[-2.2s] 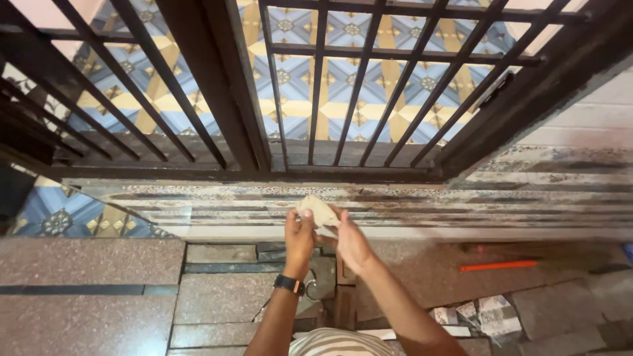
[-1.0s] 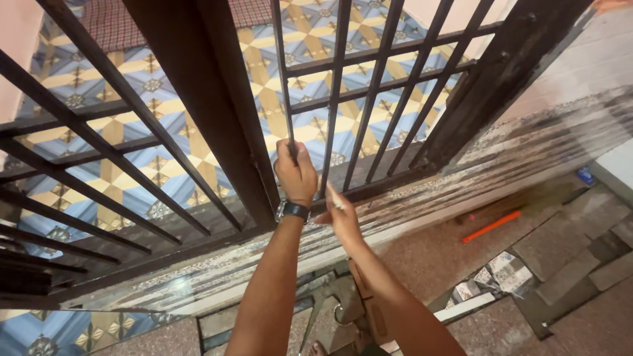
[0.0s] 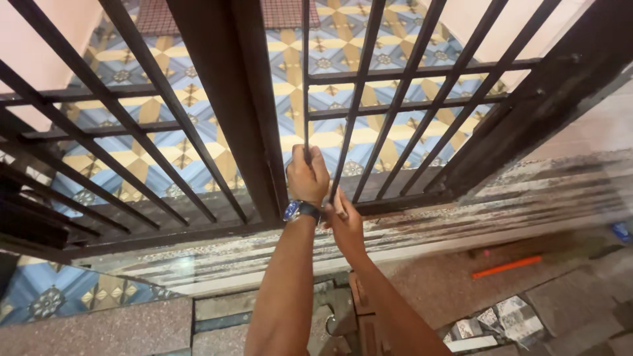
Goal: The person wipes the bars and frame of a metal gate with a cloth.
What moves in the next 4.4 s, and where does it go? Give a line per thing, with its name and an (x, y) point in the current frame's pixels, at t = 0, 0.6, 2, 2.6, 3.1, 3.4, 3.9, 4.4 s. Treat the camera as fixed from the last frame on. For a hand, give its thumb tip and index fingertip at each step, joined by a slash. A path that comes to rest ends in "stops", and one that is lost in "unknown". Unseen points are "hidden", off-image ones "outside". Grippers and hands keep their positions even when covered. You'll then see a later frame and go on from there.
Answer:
small beige cloth: (340, 212) (341, 193) (349, 179) (348, 182) (349, 162) (357, 132) (360, 127) (370, 109)
right hand: (329, 206)/(337, 188) (344, 198)/(340, 178) (344, 178)/(348, 154) (344, 184)/(348, 160) (349, 160)/(348, 142) (359, 147)/(361, 118) (361, 142)/(362, 113) (366, 121)/(379, 86)

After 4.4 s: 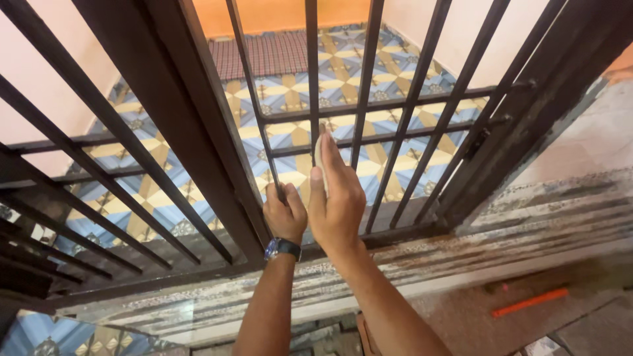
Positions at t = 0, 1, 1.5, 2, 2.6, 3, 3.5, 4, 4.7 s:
small beige cloth: (318, 153) (321, 146) (321, 144) (376, 98) (314, 100) (315, 114) (316, 149) (313, 145) (319, 167)
right hand: (316, 164)/(326, 132) (328, 167)/(326, 133) (330, 153)/(323, 125) (375, 143)/(381, 100) (302, 137)/(309, 96) (303, 151)/(305, 108) (315, 164)/(311, 146) (318, 150)/(323, 136) (321, 172)/(317, 168)

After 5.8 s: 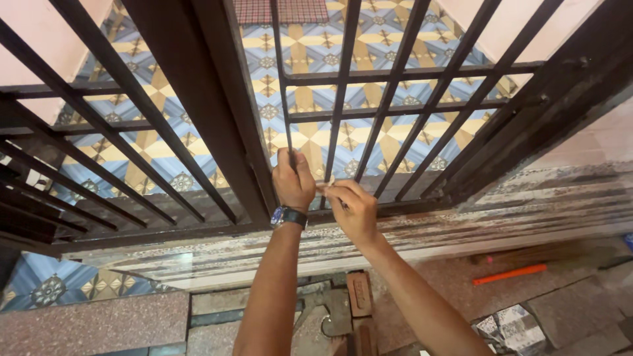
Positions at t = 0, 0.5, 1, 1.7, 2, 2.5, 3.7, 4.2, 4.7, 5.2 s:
small beige cloth: (322, 189) (320, 200) (316, 210) (326, 253) (314, 258) (312, 214) (317, 208) (315, 209) (315, 202) (313, 198)
left hand: (299, 153)/(298, 154) (297, 153)/(298, 157) (297, 154)/(297, 157) (302, 231)/(303, 220) (315, 257)/(314, 253) (313, 215)/(306, 207) (326, 206)/(313, 190) (318, 208)/(316, 191) (315, 202)/(323, 195) (313, 193)/(326, 191)
right hand: (330, 191)/(328, 186) (321, 202)/(321, 200) (321, 215)/(316, 210) (342, 244)/(339, 243) (332, 250)/(334, 246) (381, 160)/(368, 166) (375, 160)/(364, 180) stops

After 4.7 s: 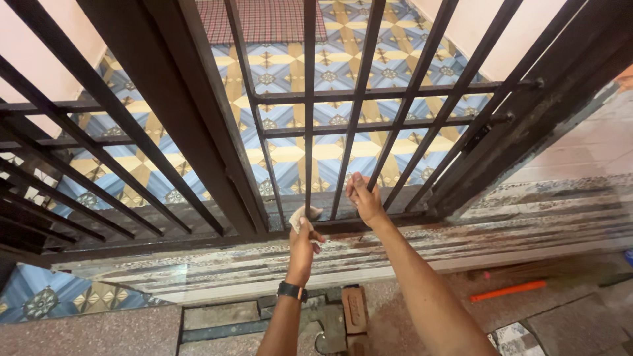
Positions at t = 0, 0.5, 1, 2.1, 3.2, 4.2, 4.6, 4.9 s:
small beige cloth: (302, 217) (300, 213) (301, 202) (310, 176) (294, 165) (294, 148) (285, 144) (296, 133)
left hand: (302, 217)/(310, 210) (299, 208)/(313, 206) (308, 203)/(304, 183) (323, 180)/(298, 148) (314, 163)/(306, 143) (305, 150)/(301, 154) (291, 143)/(285, 123) (312, 133)/(307, 121)

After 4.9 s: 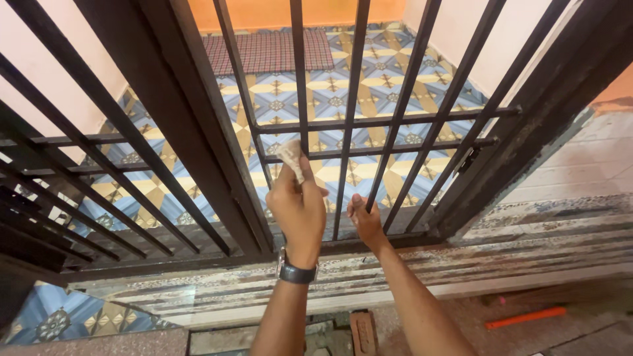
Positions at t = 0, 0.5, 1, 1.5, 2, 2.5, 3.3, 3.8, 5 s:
small beige cloth: (291, 157) (288, 141) (287, 151) (291, 131) (289, 103) (304, 81) (311, 167) (296, 135) (298, 126)
left hand: (305, 157)/(301, 146) (305, 144)/(317, 149) (300, 156)/(311, 159) (295, 137)/(286, 131) (296, 118)/(291, 124) (296, 108)/(283, 69) (294, 183)/(304, 152) (278, 142)/(281, 116) (277, 147)/(286, 122)

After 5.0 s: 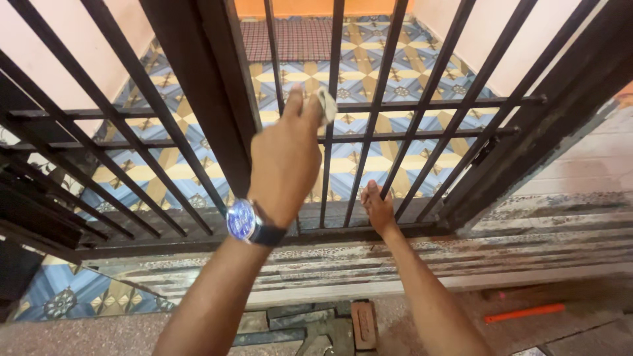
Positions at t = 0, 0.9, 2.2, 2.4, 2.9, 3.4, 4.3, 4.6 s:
small beige cloth: (324, 106) (319, 93) (320, 141) (319, 137) (319, 136) (318, 141) (318, 132) (317, 129)
left hand: (303, 127)/(313, 102) (302, 122)/(311, 104) (297, 157)/(309, 132) (297, 156)/(312, 133) (302, 153)/(310, 132) (306, 161)/(311, 139) (301, 147)/(313, 126) (302, 148)/(315, 129)

